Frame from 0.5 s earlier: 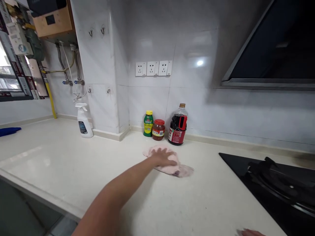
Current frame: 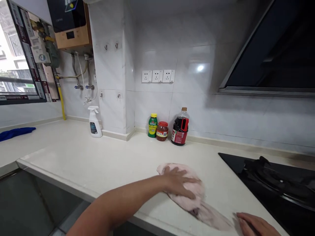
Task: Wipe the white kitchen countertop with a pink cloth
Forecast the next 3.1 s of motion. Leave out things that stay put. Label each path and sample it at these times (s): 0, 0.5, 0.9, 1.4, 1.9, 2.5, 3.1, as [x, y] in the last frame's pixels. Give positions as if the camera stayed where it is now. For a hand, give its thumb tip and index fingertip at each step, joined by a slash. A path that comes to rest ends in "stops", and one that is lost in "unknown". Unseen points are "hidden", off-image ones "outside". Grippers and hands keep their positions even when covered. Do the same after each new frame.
pink cloth: [187, 191] [115, 162] [163, 177] [232, 218] outside [200, 223] [119, 196]
left hand: [198, 202]/[197, 181] [124, 161]/[121, 152] [177, 183]/[169, 165] outside/[256, 214] outside outside [118, 219]/[131, 197]

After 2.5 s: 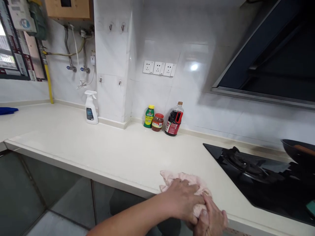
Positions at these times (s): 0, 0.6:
pink cloth: [188, 191] [123, 174]
left hand: [201, 224]/[207, 201] [121, 191]/[133, 175]
right hand: [201, 213]/[204, 196] [123, 189]/[128, 173]

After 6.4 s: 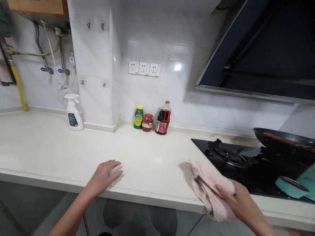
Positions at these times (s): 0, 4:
pink cloth: [212, 190] [107, 148]
left hand: [121, 171]/[120, 165] [107, 169]/[109, 166]
right hand: [221, 184]/[227, 180] [106, 150]/[105, 147]

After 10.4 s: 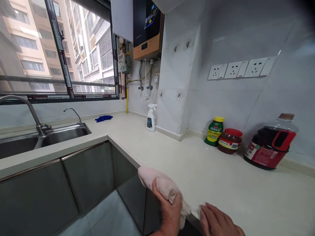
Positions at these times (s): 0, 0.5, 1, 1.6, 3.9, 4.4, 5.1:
pink cloth: [161, 186] [140, 166] [167, 191] [157, 181] hidden hidden hidden
left hand: [173, 192]/[152, 181] [155, 166]/[151, 161] [188, 203]/[160, 179] [140, 183]/[143, 174] unknown

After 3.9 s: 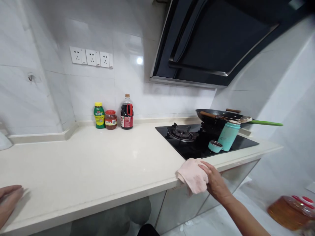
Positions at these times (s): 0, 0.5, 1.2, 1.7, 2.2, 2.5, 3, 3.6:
pink cloth: [193, 174] [206, 193] [207, 209] outside [202, 222] [210, 233] [147, 166] [133, 158]
right hand: [202, 178]/[199, 166] [208, 188]/[207, 182] [210, 191]/[201, 192] [220, 230]/outside [212, 227]/[212, 230] [253, 221]/[243, 218] [176, 124]/[176, 127] [159, 136]/[157, 138]

